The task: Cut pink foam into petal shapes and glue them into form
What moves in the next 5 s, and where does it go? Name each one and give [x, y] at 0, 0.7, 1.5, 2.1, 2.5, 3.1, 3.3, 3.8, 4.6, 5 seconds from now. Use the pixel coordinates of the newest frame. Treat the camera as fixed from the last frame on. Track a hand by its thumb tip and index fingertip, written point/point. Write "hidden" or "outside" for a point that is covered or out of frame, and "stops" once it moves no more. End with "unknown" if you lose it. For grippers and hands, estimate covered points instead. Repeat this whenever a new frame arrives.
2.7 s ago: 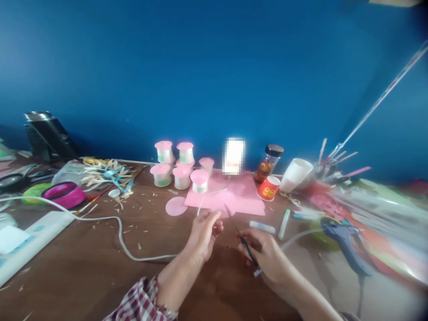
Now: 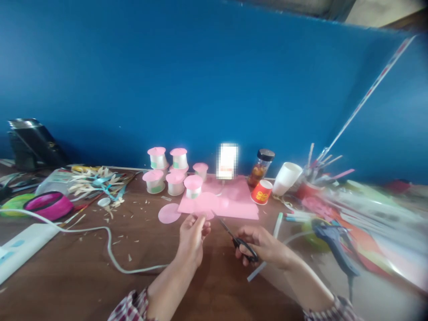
black-handled scissors: [236, 241] [238, 239] [239, 239] [239, 239] [238, 238] [238, 239] [238, 240] [238, 238] [239, 239] [258, 236]
pink foam circle: [204, 209] [209, 209] [211, 210] [215, 211] [217, 212] [217, 212] [217, 212] [218, 212] [218, 212] [212, 210]
left hand: [209, 212]/[203, 217] [214, 214]/[210, 216] [215, 215]/[211, 219] [217, 216]/[213, 220] [220, 217]/[218, 220] [219, 217]/[219, 222] [220, 218]/[220, 222] [219, 218]/[219, 223] [220, 218]/[219, 222] [216, 216]/[213, 218]
right hand: [237, 247]/[234, 243] [237, 244]/[233, 240] [239, 245]/[237, 243] [239, 244]/[235, 240] [238, 242]/[235, 240] [236, 245]/[234, 240] [236, 243]/[235, 242] [236, 244]/[237, 243] [237, 246]/[237, 241] [255, 237]/[253, 231]

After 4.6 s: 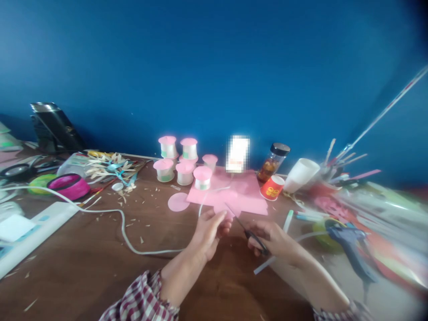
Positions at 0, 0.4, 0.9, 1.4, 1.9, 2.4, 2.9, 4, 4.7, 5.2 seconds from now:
black-handled scissors: [247, 233] [268, 231] [269, 210] [265, 209] stops
pink foam circle: [227, 204] [221, 201] [227, 206] [232, 208] [229, 234] stops
white glue stick: hidden [263, 225] [263, 225] [263, 225] [263, 228] [256, 235] [240, 233] [233, 235] [239, 229] [243, 229]
left hand: [229, 211]/[228, 214] [225, 208]/[223, 210] [231, 213]/[224, 215] [233, 216]/[226, 207] [224, 234]/[222, 228] [217, 244]/[221, 247] [216, 244]/[222, 247] [214, 244]/[220, 244] stops
right hand: [246, 239]/[245, 234] [266, 232]/[263, 226] [270, 213]/[267, 214] [267, 215]/[265, 214] [265, 229]/[262, 227] [254, 235]/[249, 224] [237, 236]/[236, 232] [231, 238]/[230, 241] [235, 233]/[235, 233] [241, 229]/[240, 228]

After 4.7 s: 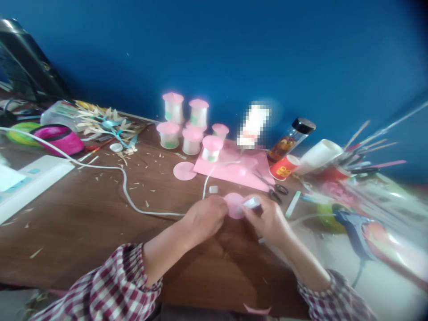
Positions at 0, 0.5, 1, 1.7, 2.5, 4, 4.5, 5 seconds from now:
pink foam circle: [233, 205] [235, 206] [235, 211] [234, 215] [236, 218] [255, 194] stops
white glue stick: [251, 203] [254, 204] [277, 185] [281, 188] [285, 193] stops
left hand: [221, 214]/[226, 216] [222, 213]/[225, 216] [225, 210]/[229, 210] [224, 207]/[228, 205] [229, 210]/[231, 210] [258, 203]/[252, 202] stops
right hand: [245, 207]/[245, 207] [252, 203]/[250, 202] [281, 191]/[279, 184] unknown

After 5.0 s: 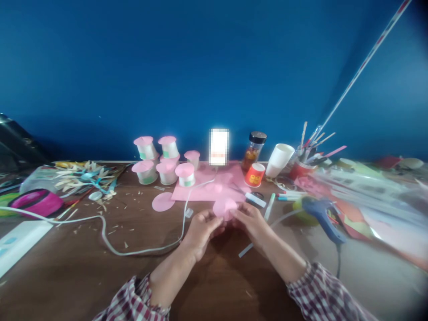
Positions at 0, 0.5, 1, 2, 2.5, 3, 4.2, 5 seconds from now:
pink foam circle: [225, 209] [224, 209] [229, 213] [228, 216] [226, 217] [226, 212] [224, 207] [221, 186]
left hand: [226, 216]/[223, 215] [228, 218]/[224, 215] [232, 222]/[224, 208] [233, 225]/[224, 207] [229, 219]/[222, 208] [228, 217]/[223, 206] [227, 216]/[225, 222] [237, 236]/[239, 231]
right hand: [231, 208]/[231, 210] [230, 210]/[231, 210] [238, 203]/[231, 206] [233, 209]/[232, 205] [227, 213]/[228, 207] [232, 209]/[231, 204] [231, 208]/[232, 206] [224, 179]/[225, 174]

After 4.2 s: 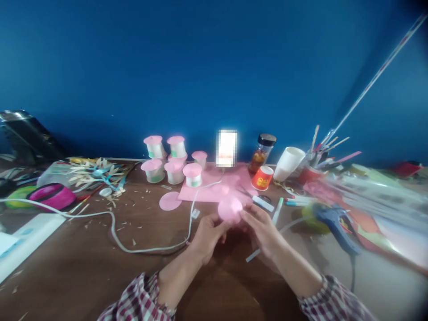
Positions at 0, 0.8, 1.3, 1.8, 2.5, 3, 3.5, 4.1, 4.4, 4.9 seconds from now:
black-handled scissors: [255, 199] [255, 199] [255, 199] [255, 199] [255, 199] [255, 199] [255, 199] [258, 200] [254, 191] [230, 227]
pink foam circle: [230, 210] [227, 188] stops
pink foam circle: [170, 201] [170, 201] [172, 195] [173, 189] [219, 201] [220, 203] [219, 202] [220, 204] [214, 197] [203, 189]
white glue stick: [263, 203] [263, 203] [263, 203] [263, 203] [261, 202] [259, 201] [247, 221] [243, 216] stops
left hand: [235, 219]/[233, 225] [245, 240]/[246, 235] [250, 252]/[250, 239] [246, 248]/[246, 249] [222, 210]/[218, 215] [223, 211]/[220, 216] [222, 209]/[219, 212] [221, 209]/[218, 212] [214, 203]/[211, 209] [201, 194]/[197, 199]
right hand: [240, 211]/[240, 208] [231, 181]/[232, 176] unknown

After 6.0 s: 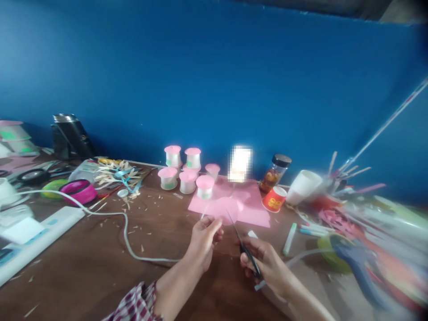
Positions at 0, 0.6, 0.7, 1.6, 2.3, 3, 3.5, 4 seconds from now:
black-handled scissors: [242, 246] [242, 246] [241, 246] [241, 245] [242, 245] [242, 246] [244, 247] [276, 230]
right hand: [238, 253]/[235, 245] [238, 253]/[235, 246] [238, 252]/[235, 246] [238, 253]/[234, 246] [237, 251]/[235, 246] [237, 253]/[236, 247] [238, 254]/[237, 247] [276, 237]/[281, 236]

